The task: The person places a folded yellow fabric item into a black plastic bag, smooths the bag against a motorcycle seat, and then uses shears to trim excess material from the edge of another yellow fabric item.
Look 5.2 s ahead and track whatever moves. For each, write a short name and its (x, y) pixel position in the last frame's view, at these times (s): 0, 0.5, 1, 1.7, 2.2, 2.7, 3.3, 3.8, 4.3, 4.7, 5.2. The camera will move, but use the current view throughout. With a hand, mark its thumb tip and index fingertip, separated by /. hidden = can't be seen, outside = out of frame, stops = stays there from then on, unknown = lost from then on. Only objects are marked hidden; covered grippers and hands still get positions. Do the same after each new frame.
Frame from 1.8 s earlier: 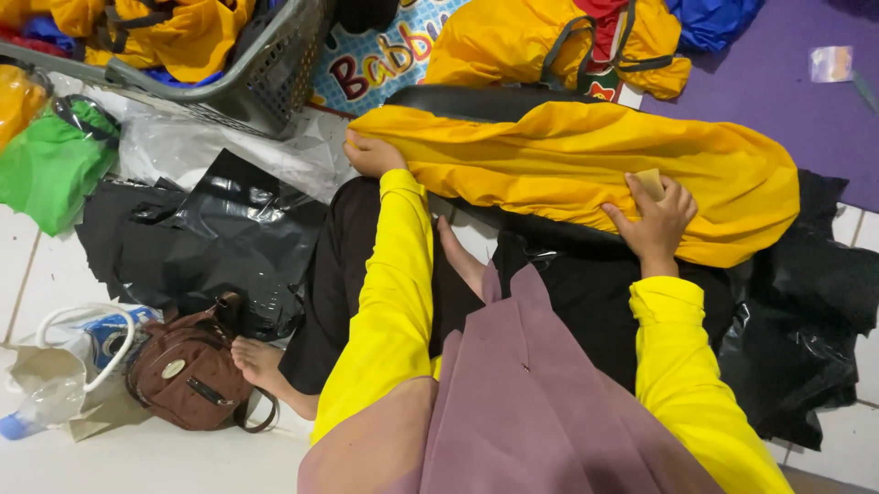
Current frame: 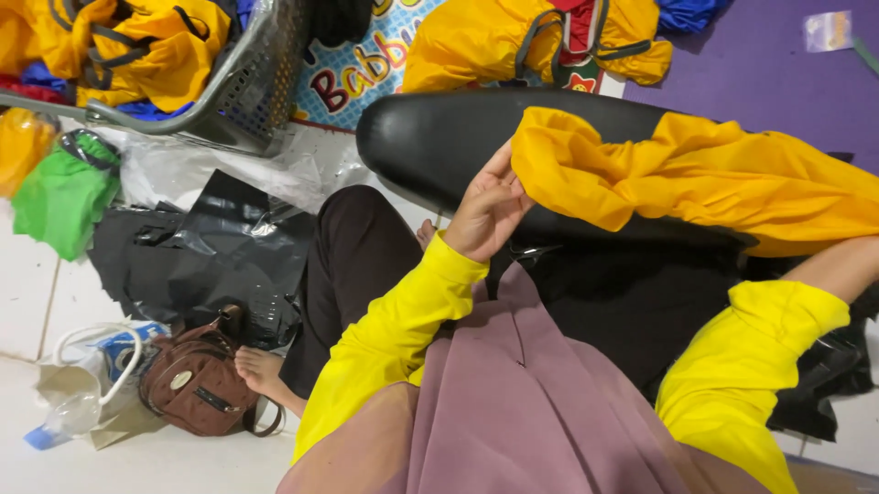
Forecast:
yellow fabric cover with grey trim: (700, 178) (680, 114) (622, 140) (565, 150) (586, 186) (609, 71) (557, 130) (559, 112) (554, 107) (556, 117) (559, 122)
small yellowish sponge: hidden hidden hidden (847, 197) outside outside (814, 203) (610, 148) (543, 129) (740, 106) (735, 115)
left hand: (520, 187)/(522, 128) (479, 155)/(471, 135) (375, 110)/(380, 103) (349, 89)/(363, 90) (378, 87)/(395, 73) (371, 112)/(379, 83) (445, 169)/(450, 148) (557, 172)/(559, 131) (549, 168)/(548, 120) stops

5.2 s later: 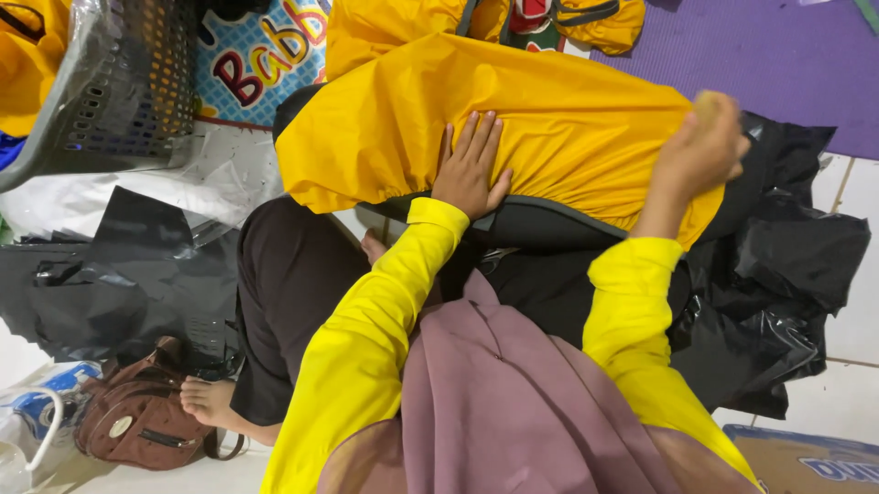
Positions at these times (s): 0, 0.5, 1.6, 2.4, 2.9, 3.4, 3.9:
yellow fabric cover with grey trim: (515, 126) (513, 127) (513, 113) (504, 120) (484, 126) (516, 160) (504, 151)
small yellowish sponge: (707, 108) hidden (514, 125) (702, 88) (678, 193) (701, 194) (514, 92)
left hand: (509, 171)/(497, 120) (510, 169)/(501, 118) (509, 170)/(497, 117) (509, 165)/(496, 116) (355, 155)/(273, 164) (388, 142)/(343, 123) (439, 170)/(393, 114)
right hand: (690, 115)/(709, 93) (646, 133)/(649, 117) (522, 137)/(511, 121) (699, 98)/(721, 100) (688, 193)/(709, 189) (690, 199)/(709, 205) (526, 96)/(521, 88)

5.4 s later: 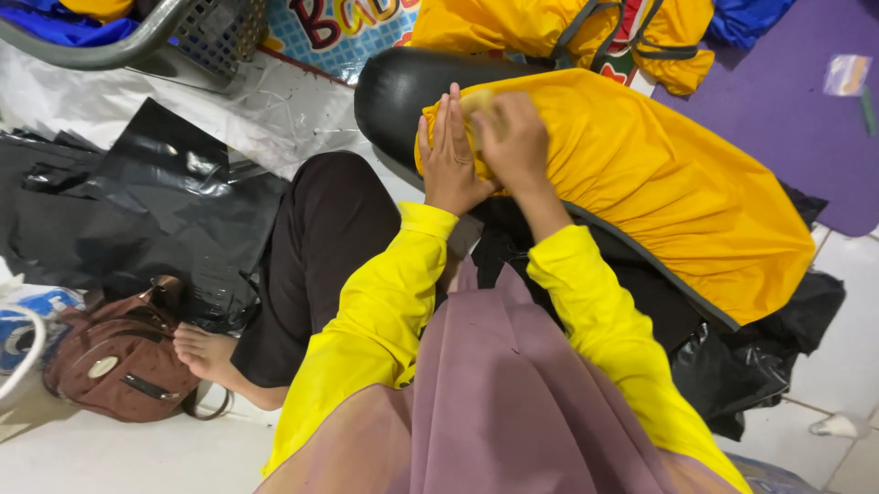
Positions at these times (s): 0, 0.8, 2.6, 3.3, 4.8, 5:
yellow fabric cover with grey trim: (618, 172) (631, 171) (708, 115) (590, 149) (586, 153) (583, 157)
small yellowish sponge: (477, 104) (556, 121) hidden (771, 303) (693, 142) (699, 171)
left hand: (501, 170)/(457, 105) (506, 178)/(465, 96) (521, 182)/(486, 170) (471, 182)/(489, 156) (553, 255)/(572, 211) (555, 253)/(576, 212)
right hand: (479, 118)/(492, 109) (562, 135)/(566, 122) (793, 225)/(806, 205) (777, 297)/(795, 303) (691, 155)/(704, 140) (677, 175)/(709, 165)

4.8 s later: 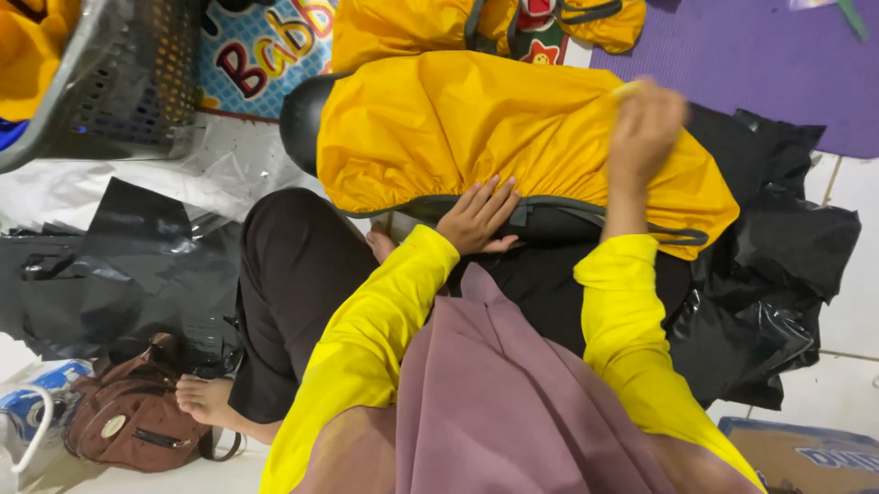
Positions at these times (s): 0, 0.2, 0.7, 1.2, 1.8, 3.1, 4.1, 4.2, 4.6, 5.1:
yellow fabric cover with grey trim: (522, 130) (519, 135) (526, 136) (520, 143) (517, 139) (511, 136) stops
small yellowish sponge: (626, 92) (630, 120) (617, 112) (615, 114) (612, 118) (641, 129) (703, 133) (661, 138) (672, 126) (656, 137)
left hand: (518, 238)/(522, 190) (518, 236)/(525, 190) (519, 236)/(521, 192) (516, 237)/(522, 193) (515, 236)/(521, 190) (550, 241)/(561, 195) (551, 236)/(571, 201) stops
right hand: (628, 105)/(637, 87) (609, 129)/(638, 111) (605, 115)/(619, 101) (604, 112)/(622, 96) (611, 110)/(627, 100) (632, 141)/(656, 122) (676, 131)/(712, 116) (636, 132)/(668, 117) (654, 127)/(667, 115) (642, 138)/(658, 124)

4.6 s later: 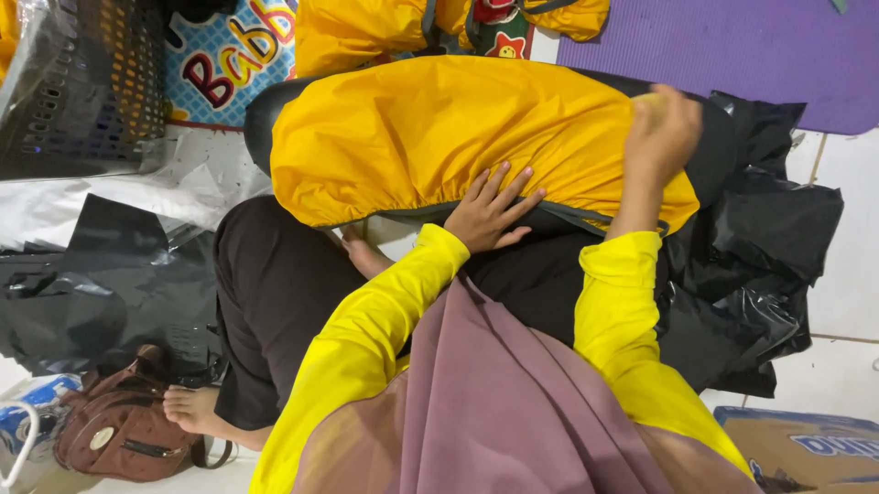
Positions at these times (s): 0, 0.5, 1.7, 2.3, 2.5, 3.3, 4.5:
yellow fabric cover with grey trim: (481, 130) (479, 129) (480, 123) (470, 125) (462, 124) (438, 120) (461, 113)
small yellowish sponge: (648, 106) (635, 118) (713, 164) (429, 177) (484, 78) (393, 98) (349, 206)
left hand: (531, 228)/(545, 189) (532, 226)/(547, 187) (536, 218)/(549, 179) (455, 224)/(454, 182) (454, 222)/(457, 170) (411, 183)/(400, 141) (344, 170)/(318, 164)
right hand: (630, 108)/(642, 94) (621, 120)/(636, 103) (694, 167)/(718, 149) (447, 178)/(427, 159) (488, 80)/(491, 69) (397, 109)/(395, 88) (364, 203)/(352, 193)

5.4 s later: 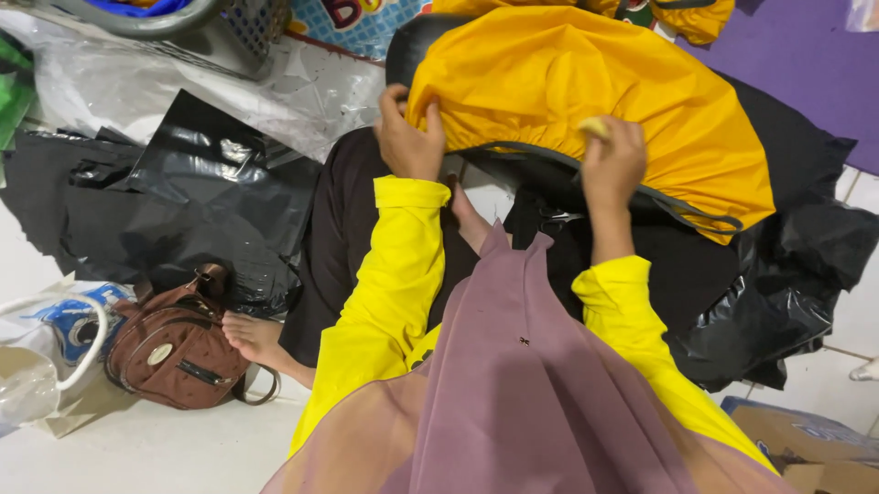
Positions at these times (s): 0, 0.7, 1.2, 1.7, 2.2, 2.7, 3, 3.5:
small yellowish sponge: (595, 128) (640, 143) (617, 168) (610, 172) (616, 186) (607, 175) (704, 211) (657, 202)
left hand: (432, 110)/(409, 94) (543, 150)/(534, 137) (540, 143)/(532, 138) (542, 138)/(532, 138) (570, 198)/(606, 166) (576, 204)/(605, 175) (575, 203)/(611, 173) (568, 197)/(605, 169)
right hand: (593, 139)/(594, 122) (639, 157)/(637, 137) (628, 172)/(616, 160) (623, 177)/(613, 166) (637, 187)/(621, 175) (630, 182)/(614, 163) (711, 212)/(701, 204) (677, 210)/(669, 195)

